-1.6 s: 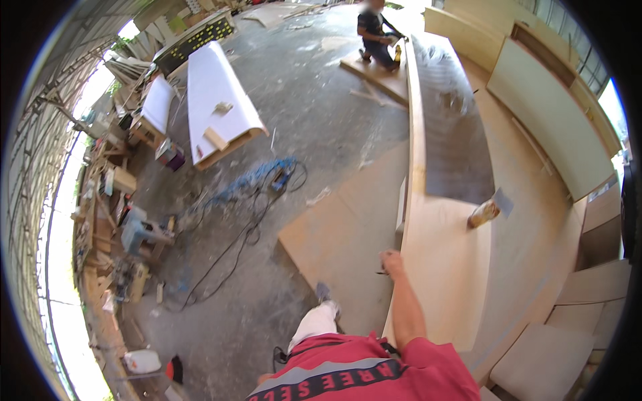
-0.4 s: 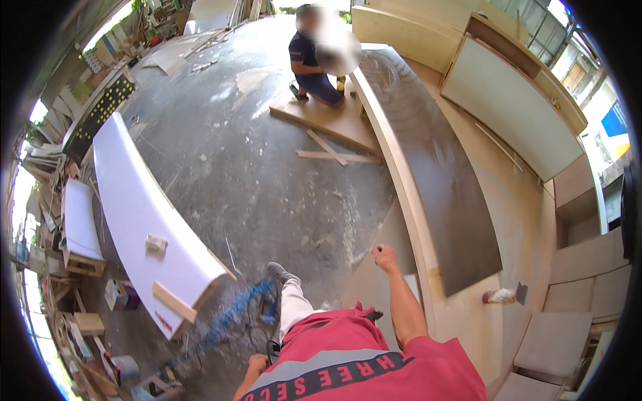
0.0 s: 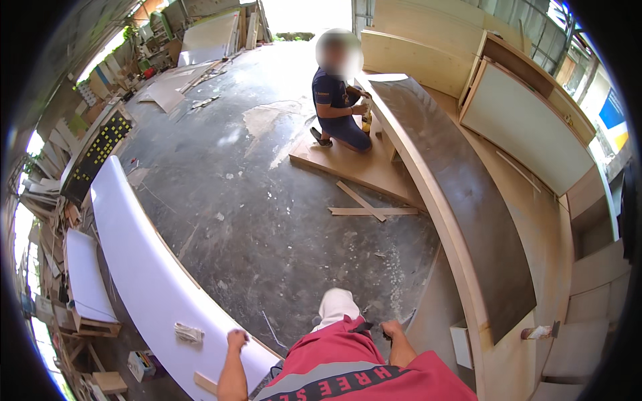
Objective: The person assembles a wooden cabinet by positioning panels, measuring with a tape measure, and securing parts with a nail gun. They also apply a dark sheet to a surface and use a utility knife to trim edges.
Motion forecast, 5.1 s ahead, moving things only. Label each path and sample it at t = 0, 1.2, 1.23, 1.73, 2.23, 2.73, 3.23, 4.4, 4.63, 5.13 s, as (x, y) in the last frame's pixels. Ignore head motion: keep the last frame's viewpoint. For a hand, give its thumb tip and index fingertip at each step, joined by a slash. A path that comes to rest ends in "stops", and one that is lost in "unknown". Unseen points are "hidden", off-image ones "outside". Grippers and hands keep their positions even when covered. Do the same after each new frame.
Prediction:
black tape measure: (386, 334) (263, 172) (258, 170) (228, 132) (199, 100) (178, 93) (163, 88) (151, 105) (153, 112) (155, 105)
left hand: (245, 333)/(247, 335) (176, 181)/(176, 182) (175, 172)/(175, 173) (163, 143)/(164, 145) (148, 150)/(149, 151) (143, 120)/(144, 121) (136, 132)/(136, 133) (123, 116)/(123, 118) (126, 111)/(126, 113) (127, 110)/(127, 113)
right hand: (381, 324)/(385, 330) (258, 164)/(265, 169) (255, 163)/(261, 169) (225, 126)/(230, 130) (197, 99)/(200, 100) (184, 109)/(188, 109) (162, 87)/(163, 88) (153, 104)/(152, 104) (156, 110)/(156, 112) (158, 102)/(157, 104)

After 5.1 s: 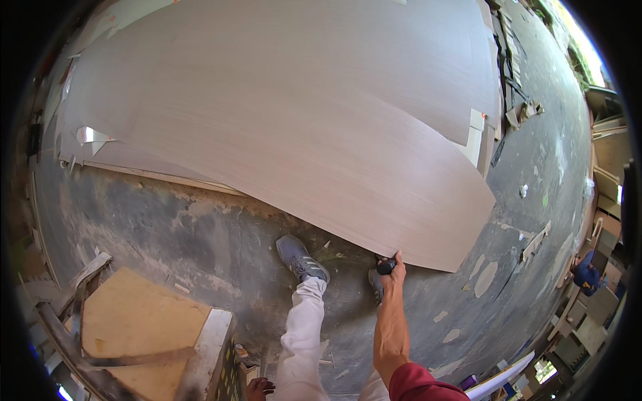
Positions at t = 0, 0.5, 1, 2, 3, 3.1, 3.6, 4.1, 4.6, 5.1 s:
black tape measure: (385, 266) (317, 189) (292, 160) (406, 135) (340, 136) (366, 148) (394, 233) (218, 163) (95, 92) (93, 125)
long grey-beige wood-grain laminate sheet: (291, 135) (249, 70) (214, 36) (349, 50) (225, 70) stops
left hand: (264, 383)/(266, 379) (265, 366)/(268, 365) (254, 355)/(257, 355) (247, 283)/(250, 285) (209, 302)/(214, 303) (208, 310)/(212, 310) (129, 318)/(135, 318) (85, 276)/(88, 273) (64, 282)/(68, 283) (64, 290)/(67, 293)
right hand: (400, 249)/(393, 252) (335, 164)/(329, 168) (280, 135)/(281, 137) (421, 128)/(420, 134) (346, 114)/(341, 117) (360, 122)/(354, 125) (369, 199)/(370, 203) (197, 136)/(204, 143) (94, 84)/(99, 88) (97, 110)/(97, 112)

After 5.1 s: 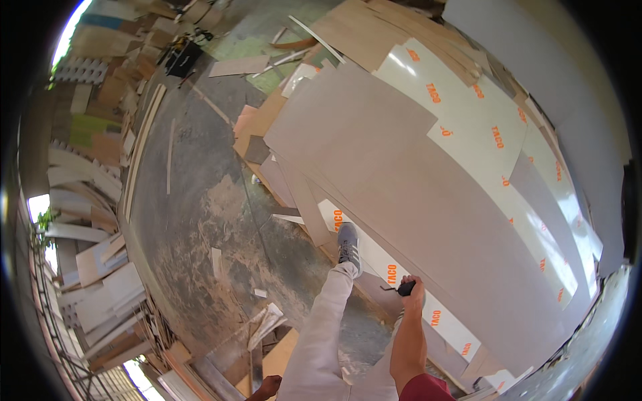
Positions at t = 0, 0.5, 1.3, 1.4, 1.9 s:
black tape measure: (406, 288) (394, 254) (383, 277) (377, 284) (374, 286)
long grey-beige wood-grain laminate sheet: (421, 206) (407, 196) (410, 198) (407, 197) (408, 210)
left hand: (283, 378)/(284, 379) (266, 256)/(268, 259) (315, 194)/(314, 208) (318, 194)/(317, 210) (318, 213)/(319, 211)
right hand: (415, 275)/(414, 276) (406, 248)/(403, 249) (400, 264)/(392, 267) (395, 270)/(388, 274) (390, 275)/(385, 279)

